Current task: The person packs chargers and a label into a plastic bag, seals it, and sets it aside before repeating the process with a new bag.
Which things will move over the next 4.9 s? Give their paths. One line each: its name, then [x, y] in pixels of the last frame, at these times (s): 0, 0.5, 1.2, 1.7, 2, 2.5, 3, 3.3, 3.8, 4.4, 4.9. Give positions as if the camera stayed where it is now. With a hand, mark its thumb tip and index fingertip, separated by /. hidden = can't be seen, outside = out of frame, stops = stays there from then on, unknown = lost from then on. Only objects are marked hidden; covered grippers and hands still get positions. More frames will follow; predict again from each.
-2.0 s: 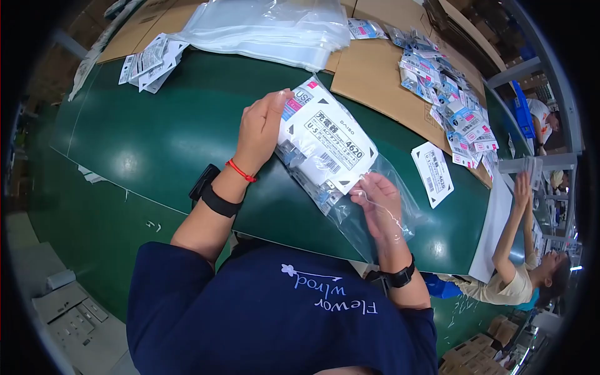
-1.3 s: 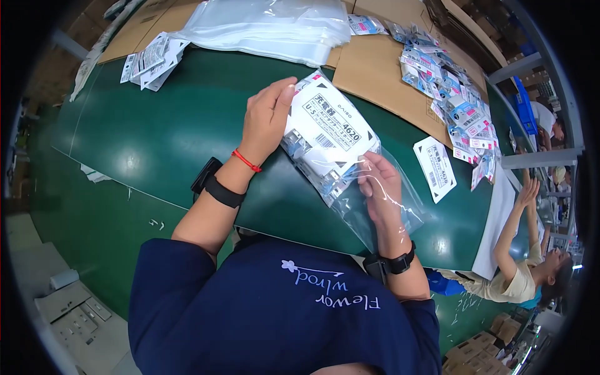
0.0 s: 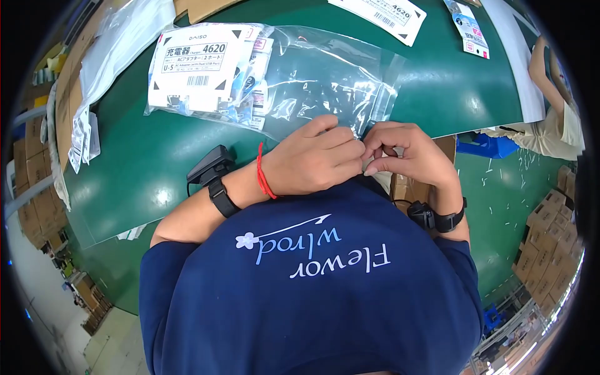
clear plastic bag of chargers with label: [272, 82] [266, 80] [298, 71] [270, 78] [264, 79] [238, 100] [214, 103] [210, 94] [214, 68] [218, 57] [224, 58]
white printed label card: [197, 64] [196, 63] [199, 58] [191, 67] [197, 64] [196, 73] [200, 78] [212, 71] [209, 54] [219, 50] [224, 44]
left hand: [351, 168]/[349, 162] [354, 168]/[350, 160] [343, 177]/[342, 162] [287, 149]/[284, 137] [271, 135]/[272, 129] [233, 162]/[224, 154] [247, 164]/[247, 144] [237, 153]/[237, 134] [135, 72]/[159, 61] [151, 50]/[167, 41] [155, 55]/[148, 50]
right hand: [370, 171]/[370, 162] [370, 162]/[371, 155] [468, 151]/[461, 153] [491, 156]/[497, 153] [517, 58]/[519, 47] [354, 81]/[333, 58] [309, 121]/[265, 116] [286, 108]/[268, 109] outside/[232, 7] outside/[253, 7] outside

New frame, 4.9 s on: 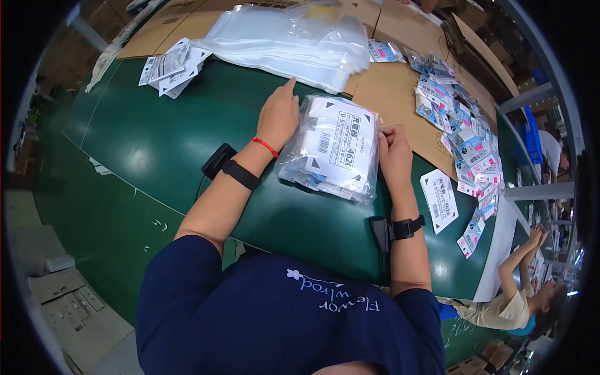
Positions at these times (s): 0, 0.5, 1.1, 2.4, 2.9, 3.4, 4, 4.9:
clear plastic bag of chargers with label: [331, 148] [317, 152] [336, 153] [442, 10] stops
white printed label card: [341, 141] [321, 139] [338, 145] hidden hidden hidden hidden hidden
clear plastic bag: hidden hidden hidden hidden [286, 47] [306, 24] [292, 127] [312, 190]
left hand: [299, 94]/[295, 81] [306, 103]/[306, 103] [310, 102]/[305, 117] [394, 54]/[393, 55] [283, 35]/[275, 37] outside [348, 179]/[347, 176] [328, 209]/[341, 164]
right hand: [386, 131]/[386, 134] [336, 132]/[337, 109] [394, 139]/[389, 132] [394, 147]/[384, 136] [388, 147]/[378, 137] unknown

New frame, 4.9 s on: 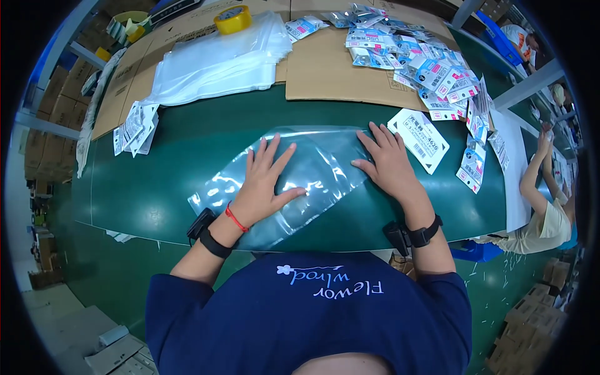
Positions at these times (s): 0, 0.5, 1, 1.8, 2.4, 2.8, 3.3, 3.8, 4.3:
clear plastic bag: [286, 183] [293, 156] [284, 169] [279, 167] stops
stack of packaged USB chargers: hidden hidden [500, 148] [500, 148] [497, 155] [458, 130] [323, 125] [333, 138] [346, 153]
packaged USB charger: [472, 166] [472, 166] [472, 166] [472, 166] [472, 166] [472, 166] [479, 169] [476, 164] [454, 140]
left hand: [303, 194]/[296, 148] [312, 175]/[324, 135] [328, 188]/[339, 145] [337, 198]/[349, 165] [338, 196]/[348, 164] [369, 178]/[377, 164] [304, 122]/[312, 113] [310, 135]/[320, 130] [329, 143]/[341, 145]
right hand: [358, 159]/[364, 133] [340, 199]/[331, 169] [367, 161]/[366, 130] [391, 63]/[402, 61] [483, 158]/[497, 153] [451, 148]/[452, 125] [459, 166]/[479, 159] [485, 159]/[493, 158] [447, 152]/[458, 125]

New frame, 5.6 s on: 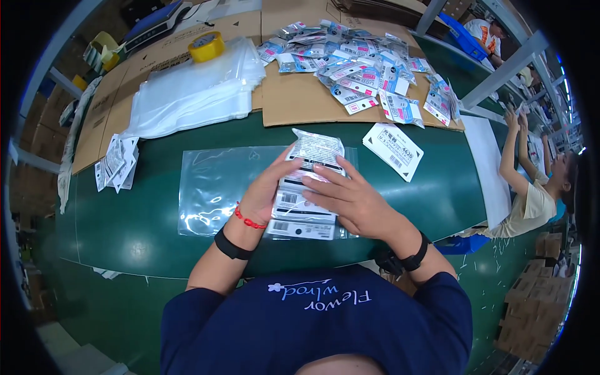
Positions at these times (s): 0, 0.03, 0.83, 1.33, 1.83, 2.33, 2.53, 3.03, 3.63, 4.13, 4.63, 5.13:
clear plastic bag: [253, 192] [253, 192] [253, 192] [253, 192] [253, 192] [253, 192] [253, 192] [265, 187] [263, 188] [263, 195] [269, 186] [272, 186]
stack of packaged USB chargers: [307, 186] [308, 184] [304, 174] [300, 174] [288, 167] [298, 172] [330, 179] [388, 178] [374, 211] [379, 203] [362, 223] [356, 212]
packaged USB charger: hidden hidden [311, 113] [304, 92] [312, 114] [306, 174] [333, 183] hidden hidden hidden hidden hidden
left hand: [301, 157]/[313, 147] [298, 157]/[307, 144] [302, 158]/[295, 140] [302, 158]/[294, 140] [277, 143]/[282, 125] [288, 147]/[285, 125] [321, 155]/[311, 127] [337, 187]/[324, 184] [333, 186]/[326, 184] [329, 192]/[323, 190] [341, 195]/[337, 191] [337, 194]/[336, 190]
right hand: [346, 199]/[312, 193] [345, 202]/[310, 198] [328, 99]/[315, 81] [317, 107]/[305, 85] [331, 144]/[328, 107] [338, 182]/[347, 144] [347, 169]/[339, 150] [392, 166]/[386, 159] [375, 196]/[369, 187] [380, 193]/[374, 184] [353, 210]/[348, 208] [355, 204]/[348, 196]

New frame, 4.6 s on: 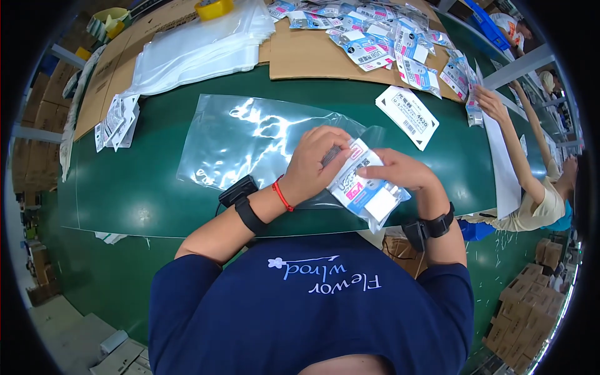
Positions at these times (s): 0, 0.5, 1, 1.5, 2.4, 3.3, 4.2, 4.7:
clear plastic bag: [274, 145] [274, 145] [271, 145] [273, 153] [274, 124] [281, 139] [290, 132] [305, 145]
stack of packaged USB chargers: [367, 185] [366, 172] [377, 168] [359, 196] [337, 135] [292, 129] [286, 119] [277, 122]
left hand: [347, 155]/[344, 149] [343, 152]/[342, 149] [335, 140]/[339, 140] [359, 164]/[357, 162] [348, 198]/[346, 195] [358, 178]/[353, 162] [374, 198]/[369, 192] [401, 233]/[398, 224]
right hand: [359, 173]/[354, 171] [362, 166]/[355, 158] [375, 163]/[368, 148] [352, 177]/[343, 165] [339, 125]/[332, 127] [311, 128]/[310, 118] [300, 120]/[303, 104] [294, 124]/[296, 108]

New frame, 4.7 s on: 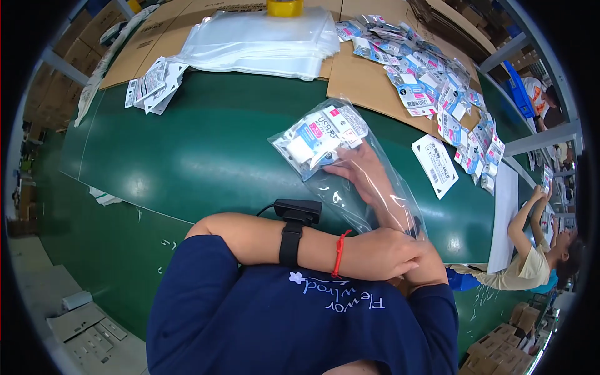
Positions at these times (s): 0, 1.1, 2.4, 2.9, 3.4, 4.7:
clear plastic bag: [349, 169] [360, 176] [387, 183] stops
stack of packaged USB chargers: [321, 138] [317, 123] [284, 140] stops
stack of packaged USB chargers: hidden hidden [328, 112] [334, 123] [336, 121] [404, 170]
left hand: [414, 267]/[412, 259] [337, 166]/[343, 131] [327, 115]/[329, 105] [330, 125]/[333, 117] [332, 127]/[335, 118] [404, 166]/[401, 158]
right hand: [342, 146]/[343, 130] [369, 175]/[368, 153] [392, 83]/[405, 63] [413, 119]/[413, 108] [405, 141]/[405, 120] [434, 161]/[432, 143]

